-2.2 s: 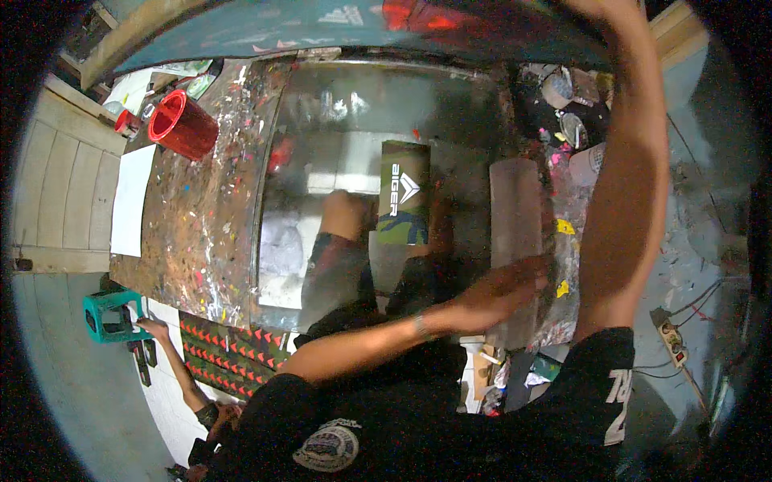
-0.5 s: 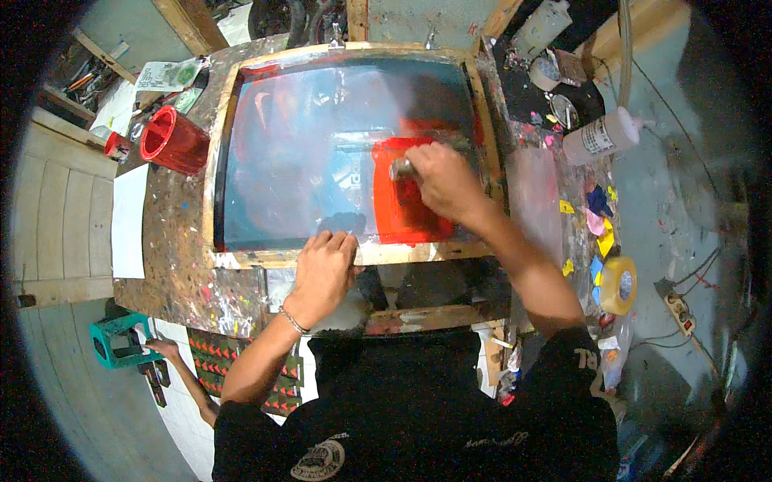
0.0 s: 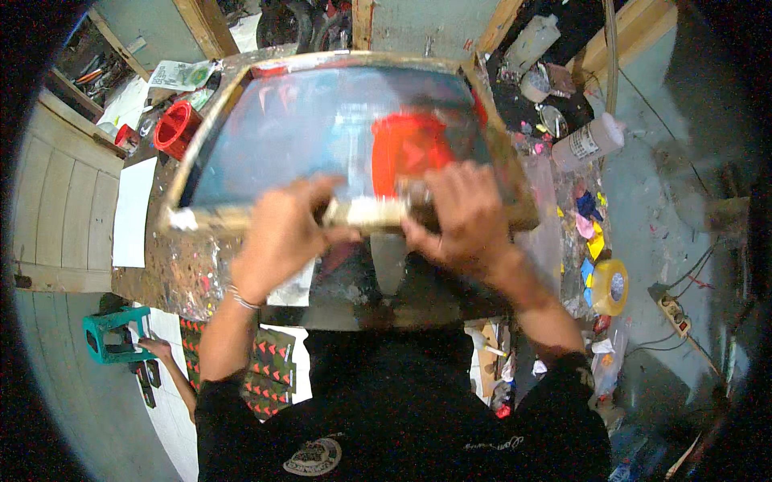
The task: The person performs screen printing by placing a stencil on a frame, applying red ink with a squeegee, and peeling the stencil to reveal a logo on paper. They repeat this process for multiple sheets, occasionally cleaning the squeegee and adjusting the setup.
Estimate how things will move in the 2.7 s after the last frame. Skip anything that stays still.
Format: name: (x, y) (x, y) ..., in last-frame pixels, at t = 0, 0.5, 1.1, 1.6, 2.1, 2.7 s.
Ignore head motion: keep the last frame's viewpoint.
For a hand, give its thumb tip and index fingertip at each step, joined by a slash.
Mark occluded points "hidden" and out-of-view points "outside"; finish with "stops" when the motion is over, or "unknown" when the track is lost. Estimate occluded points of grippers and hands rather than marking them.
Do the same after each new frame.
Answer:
wooden screen printing frame: (350, 139) (387, 32) (383, 30) hidden hidden (365, 8)
translucent plastic sheet: (543, 223) (543, 223) (543, 223) (543, 223) (543, 223) (507, 231)
camouflage fabric piece with logo: hidden (406, 187) (263, 290) (282, 405) (265, 399) hidden
left hand: (350, 232)/(336, 190) (395, 241)/(396, 228) (236, 318)/(230, 309) (300, 405)/(302, 405) (261, 345)/(257, 343) (500, 284)/(504, 259)
right hand: (412, 211)/(427, 183) outside/(488, 18) outside unknown

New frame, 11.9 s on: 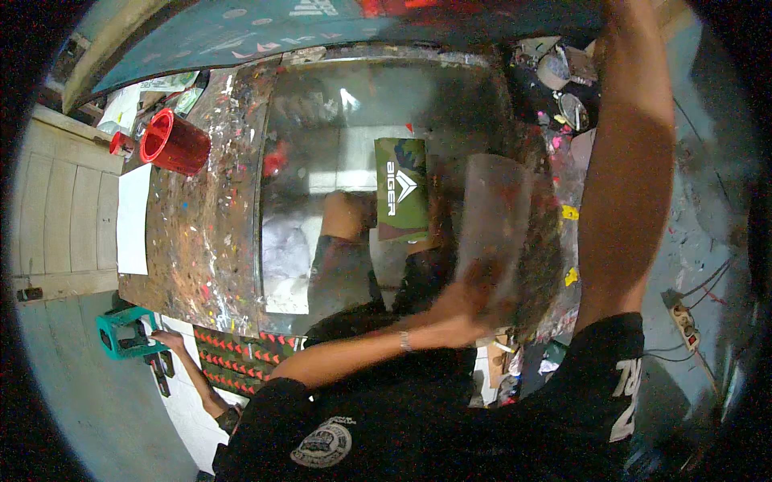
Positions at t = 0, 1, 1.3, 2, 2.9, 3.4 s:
wooden screen printing frame: (338, 22) (348, 153) (342, 154) (344, 155) (290, 34) (330, 32)
translucent plastic sheet: (492, 235) (551, 262) (551, 262) (551, 262) (487, 227) (521, 245)
left hand: (510, 310)/(509, 261) (356, 265)/(355, 245) (354, 266)/(353, 249) (352, 264)/(353, 257) (482, 310)/(478, 275) (397, 246)/(401, 225)
right hand: outside (427, 204)/(422, 184) (426, 195)/(414, 182) (423, 188)/(412, 178) outside outside

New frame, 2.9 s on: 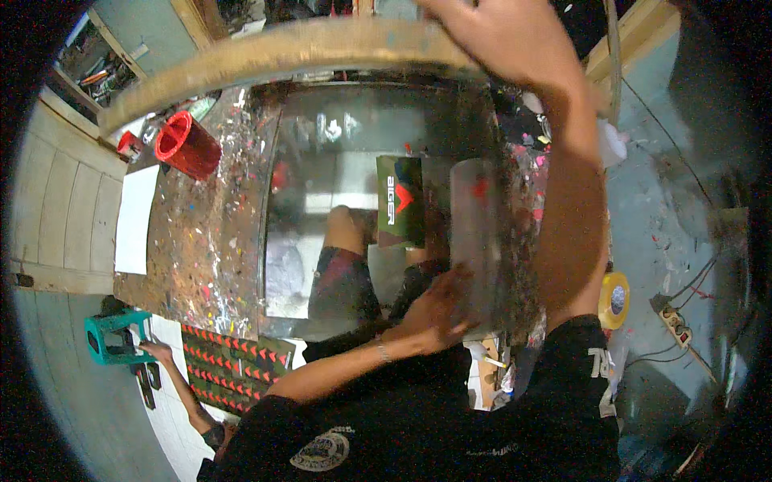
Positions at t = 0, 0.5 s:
wooden screen printing frame: (326, 54) (356, 57)
translucent plastic sheet: (475, 235) (507, 251)
left hand: (475, 310)/(469, 278) (393, 255)/(397, 235)
right hand: outside/(478, 35) outside

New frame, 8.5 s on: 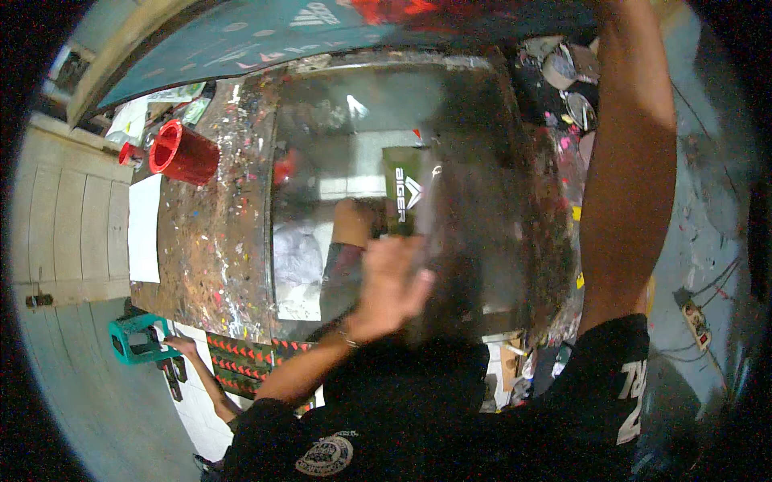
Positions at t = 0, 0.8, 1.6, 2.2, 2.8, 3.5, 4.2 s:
wooden screen printing frame: (326, 27) (352, 160) (352, 157) (350, 161) (353, 160) (355, 164) (332, 132)
small squeegee: hidden (417, 209) (422, 156) (401, 206) (415, 136) (410, 193) (448, 114)
translucent plastic sheet: (444, 247) (550, 260) (550, 260) (550, 260) (550, 260) (550, 260) hidden
left hand: (429, 276)/(419, 243) (356, 270)/(353, 250) (361, 275)/(354, 257) (364, 277)/(354, 260) (361, 276)/(356, 263) (360, 279)/(355, 262) (314, 187)/(282, 143)
right hand: outside (427, 218)/(426, 197) (431, 152)/(425, 143) (416, 213)/(408, 196) (426, 142)/(416, 132) (427, 195)/(417, 184) (402, 133)/(468, 113)

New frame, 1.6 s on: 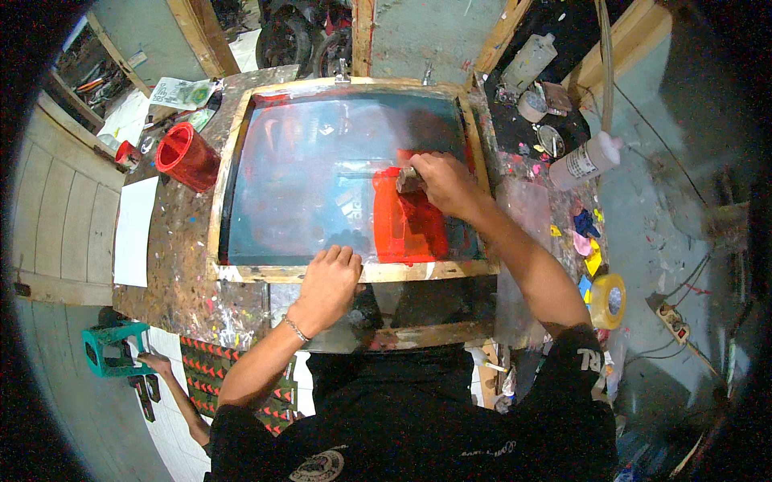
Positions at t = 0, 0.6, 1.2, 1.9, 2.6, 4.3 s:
wooden screen printing frame: (352, 177) (350, 180) (352, 180) (353, 183) (364, 143) (410, 21)
small squeegee: (413, 180) (394, 223) (407, 162) (402, 211) (451, 137) hidden
camouflage fabric piece with logo: (407, 214) (407, 214) (407, 214) (407, 214) (407, 214) (308, 404)
left hand: (355, 286)/(350, 268) (358, 288)/(350, 271) (355, 287)/(351, 274) (354, 290)/(350, 274) (341, 187)/(329, 145) (331, 411)/(323, 417)
right hand: (421, 176)/(416, 168) (407, 229)/(401, 214) (416, 167)/(409, 158) (417, 213)/(409, 203) (417, 149)/(465, 138) outside

